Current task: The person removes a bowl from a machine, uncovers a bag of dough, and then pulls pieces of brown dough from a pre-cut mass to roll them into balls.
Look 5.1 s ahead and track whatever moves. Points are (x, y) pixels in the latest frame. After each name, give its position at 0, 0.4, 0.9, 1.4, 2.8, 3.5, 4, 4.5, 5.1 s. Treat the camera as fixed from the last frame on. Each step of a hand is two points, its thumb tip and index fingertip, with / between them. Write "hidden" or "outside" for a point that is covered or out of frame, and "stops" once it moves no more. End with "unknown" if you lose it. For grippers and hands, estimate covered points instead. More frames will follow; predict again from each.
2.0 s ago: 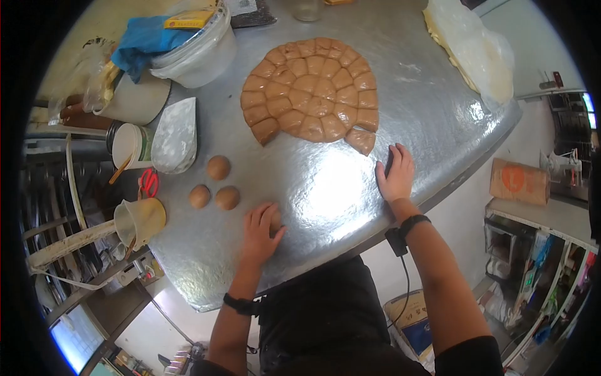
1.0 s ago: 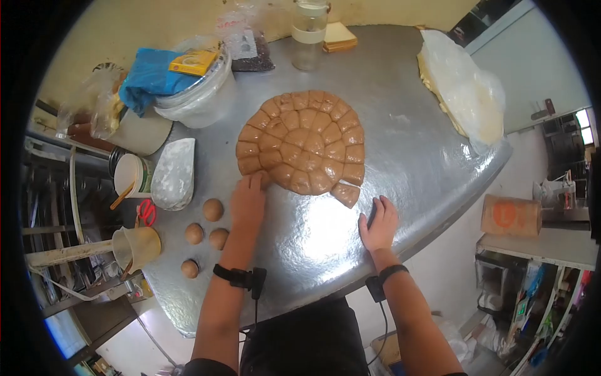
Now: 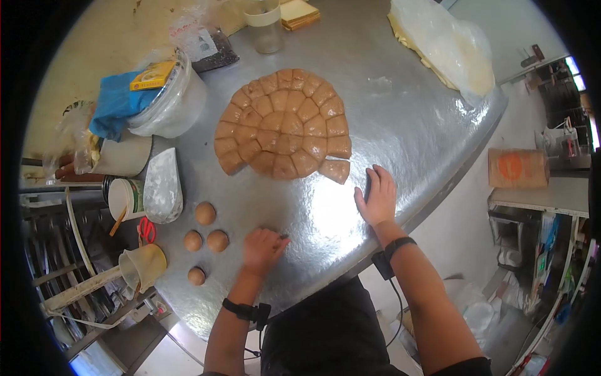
brown dough piece: (269, 242) (275, 212) (290, 257) (277, 261) (273, 245) (294, 222) (311, 257) (299, 228) (313, 233)
left hand: (285, 244)/(278, 238) (297, 218)/(290, 202) (299, 253)/(297, 238) (290, 257)/(291, 248) (201, 294)/(187, 296) stops
right hand: (359, 191)/(370, 171) (359, 191)/(370, 171) (359, 190)/(371, 169) (357, 190)/(370, 169) (270, 254)/(265, 246) (288, 241)/(284, 234) (295, 253)/(294, 248) (292, 243)/(289, 236) (298, 235)/(298, 228)

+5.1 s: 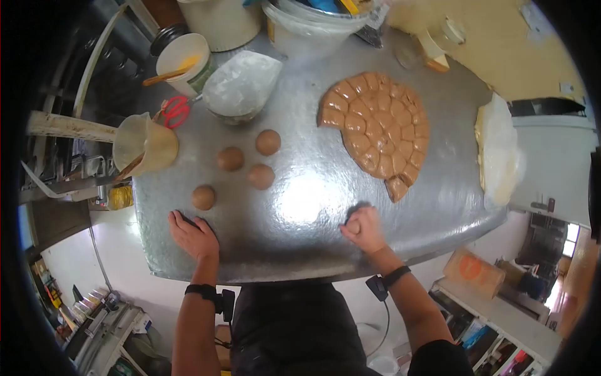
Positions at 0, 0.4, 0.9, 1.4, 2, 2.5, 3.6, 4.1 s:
brown dough piece: (355, 226) (354, 216) (332, 227) (362, 223) (356, 227) (334, 210) (235, 209) (235, 209)
right hand: (339, 220)/(347, 214) (335, 223)/(340, 214) (322, 225)/(327, 215) (338, 225)/(340, 214) (337, 222)/(341, 212) (319, 212)/(326, 196) (238, 229)/(233, 201) (380, 206)/(399, 193)

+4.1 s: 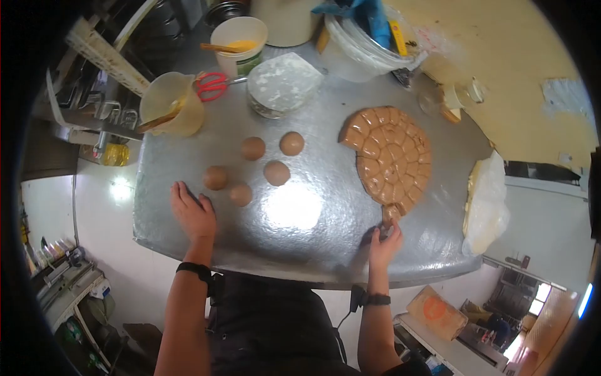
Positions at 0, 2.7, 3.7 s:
brown dough piece: (390, 216) hidden (371, 223)

